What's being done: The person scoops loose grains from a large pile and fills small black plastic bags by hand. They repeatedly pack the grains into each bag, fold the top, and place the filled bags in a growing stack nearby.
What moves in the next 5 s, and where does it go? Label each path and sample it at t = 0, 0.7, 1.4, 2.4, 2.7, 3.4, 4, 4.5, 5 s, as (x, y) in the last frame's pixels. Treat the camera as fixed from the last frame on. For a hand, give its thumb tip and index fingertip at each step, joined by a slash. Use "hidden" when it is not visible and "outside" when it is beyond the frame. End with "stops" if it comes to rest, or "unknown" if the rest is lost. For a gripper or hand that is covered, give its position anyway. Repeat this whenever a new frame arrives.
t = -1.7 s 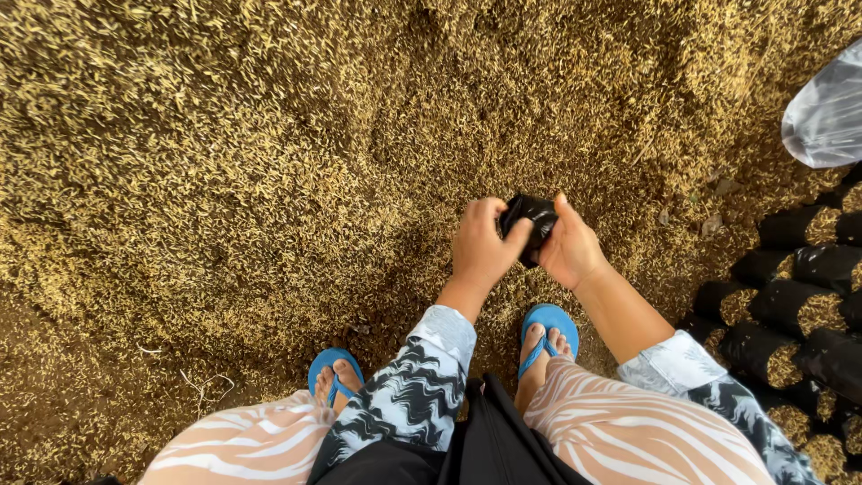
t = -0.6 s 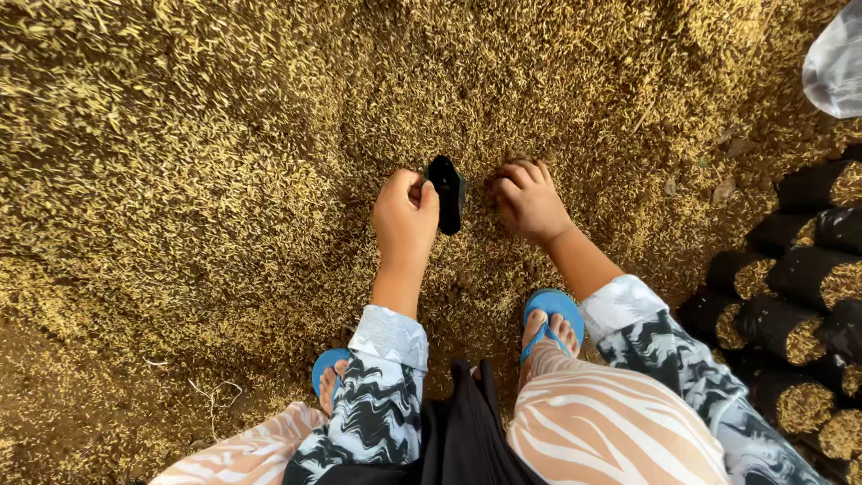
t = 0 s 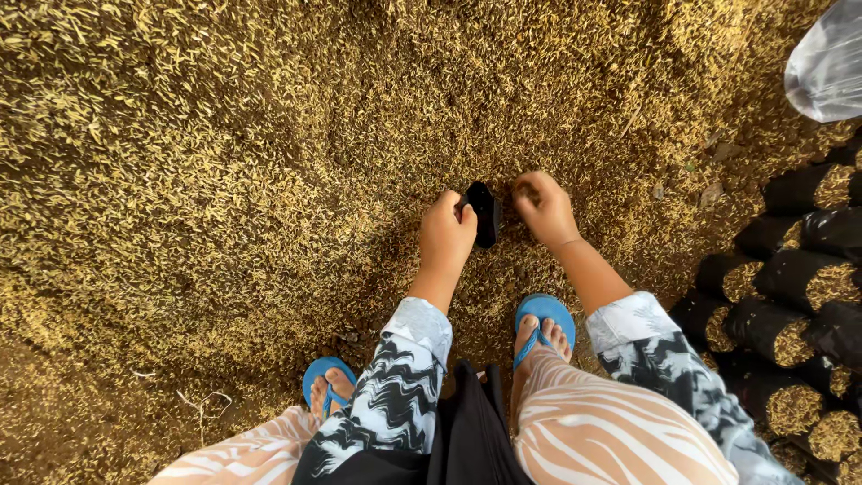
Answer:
small black plastic planting bag: (481, 214) (491, 215) (468, 190) (529, 201) (538, 192) (516, 204) (528, 193) stops
left hand: (470, 205)/(460, 207) (477, 207)/(472, 201) (438, 184)/(441, 185) (517, 191)/(514, 181) (535, 168)/(530, 167) (519, 231)/(519, 225) (526, 222)/(525, 208) (525, 216)/(521, 194) (525, 189)/(499, 194)
right hand: (518, 194)/(518, 181) (509, 197)/(498, 188) (501, 202)/(527, 160) (582, 178)/(573, 168) (595, 158)/(580, 154) (542, 178)/(522, 175) (575, 190)/(585, 176) (664, 188)/(679, 182) (615, 182)/(624, 187)

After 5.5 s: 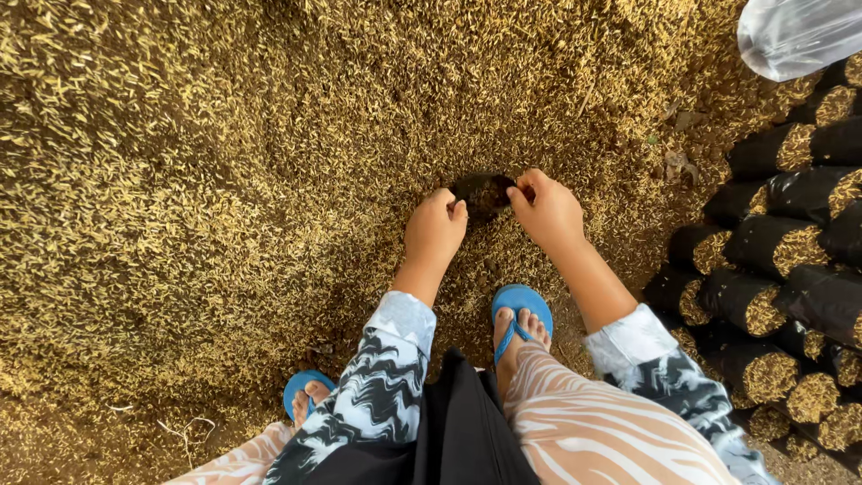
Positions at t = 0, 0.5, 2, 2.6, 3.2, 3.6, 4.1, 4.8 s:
left hand: (464, 203)/(453, 209) (479, 223)/(468, 230) (459, 204)/(447, 215) (462, 188)/(453, 201) (471, 206)/(459, 216) (472, 208)/(459, 217) (472, 203)/(457, 215) (467, 209)/(458, 218)
right hand: (511, 193)/(523, 191) (494, 213)/(499, 203) (512, 193)/(516, 185) (475, 249)/(481, 225) (521, 182)/(518, 182) (520, 170)/(520, 171) (628, 158)/(644, 144) (501, 202)/(498, 187)

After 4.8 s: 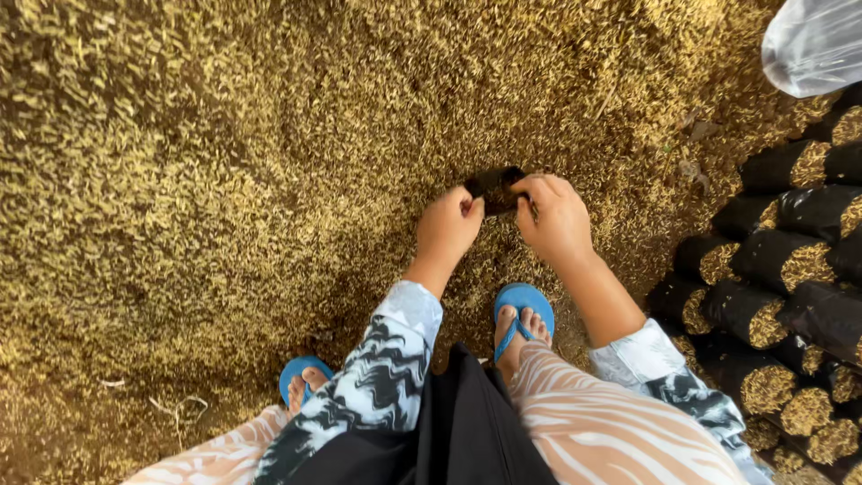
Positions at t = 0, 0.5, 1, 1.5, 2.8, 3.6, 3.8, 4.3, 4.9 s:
left hand: (479, 205)/(469, 214) (488, 188)/(484, 190) (496, 190)/(492, 191) (465, 176)/(465, 174) (488, 181)/(484, 183) (469, 179)/(466, 181) (477, 192)/(468, 195) stops
right hand: (516, 200)/(514, 185) (511, 221)/(491, 204) (497, 235)/(505, 216) (516, 200)/(516, 201) (515, 213)/(501, 192) (521, 197)/(512, 190) (527, 194)/(520, 191) (514, 178)/(526, 162) (491, 110)/(480, 74)

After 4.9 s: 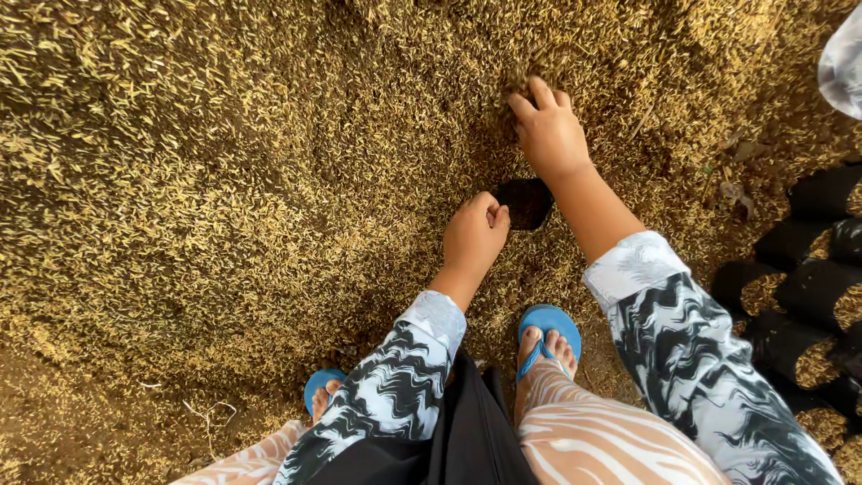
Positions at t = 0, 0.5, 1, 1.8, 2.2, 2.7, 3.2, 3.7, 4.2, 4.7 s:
left hand: (507, 208)/(495, 212) (506, 201)/(498, 204) (468, 185)/(464, 179) (456, 196)/(453, 194) (514, 207)/(497, 218) (506, 213)/(499, 217) (518, 212)/(499, 221) (514, 225)/(502, 231) (493, 284)/(484, 278) (498, 264)/(484, 265)
right hand: (522, 131)/(511, 95) (531, 207)/(518, 187) (456, 255)/(458, 217) (511, 195)/(509, 194) (549, 190)/(541, 180) (534, 245)/(519, 205) (530, 213)/(558, 199) (546, 207)/(560, 182) (426, 209)/(442, 171) (480, 193)/(479, 183)

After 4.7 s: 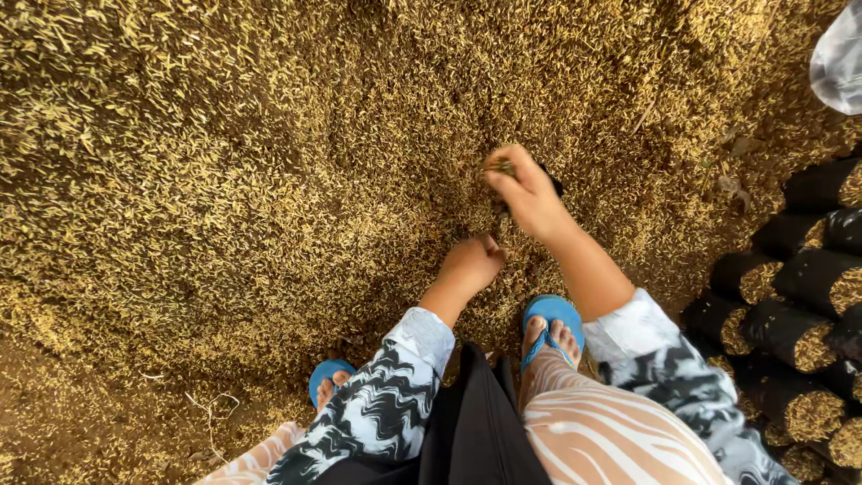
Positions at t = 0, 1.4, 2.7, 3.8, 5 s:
left hand: (506, 252)/(492, 255) (528, 179)/(523, 174) (431, 172)/(428, 165) (517, 203)/(508, 210) (530, 194)/(504, 170)
right hand: (492, 179)/(490, 170) (543, 187)/(555, 176) (443, 217)/(452, 182) (551, 223)/(534, 189) (547, 196)/(571, 181)

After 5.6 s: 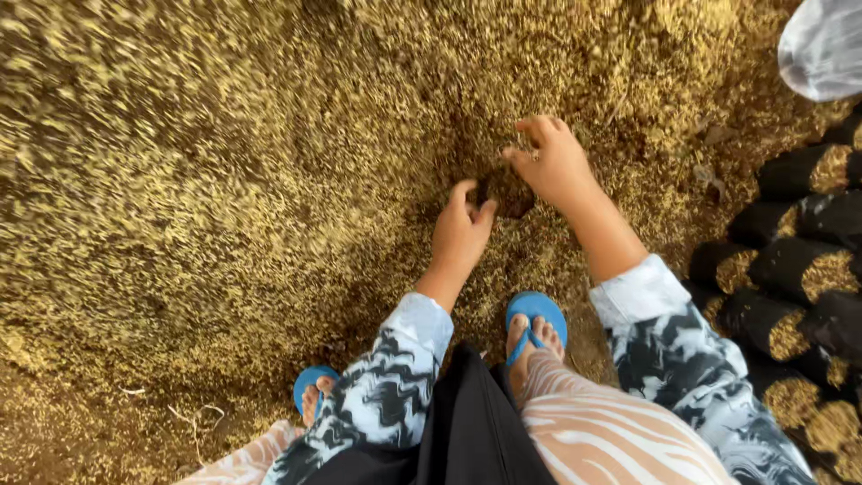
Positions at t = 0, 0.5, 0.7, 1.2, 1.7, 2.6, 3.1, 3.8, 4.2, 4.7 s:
left hand: (493, 206)/(473, 187) (481, 216)/(474, 205) (485, 211)/(479, 209) (494, 200)/(486, 208) (494, 204)/(481, 205) (485, 195)/(478, 179) (485, 199)/(478, 184) (497, 202)/(484, 216) (493, 200)/(484, 208) (490, 202)/(482, 206)
right hand: (505, 154)/(522, 122) (480, 136)/(473, 113) (497, 151)/(499, 139) (524, 202)/(506, 178) (535, 206)/(512, 184) (516, 195)/(523, 182) (603, 167)/(608, 166) (542, 150)/(523, 132) (521, 190)/(513, 173) (510, 235)/(500, 190)

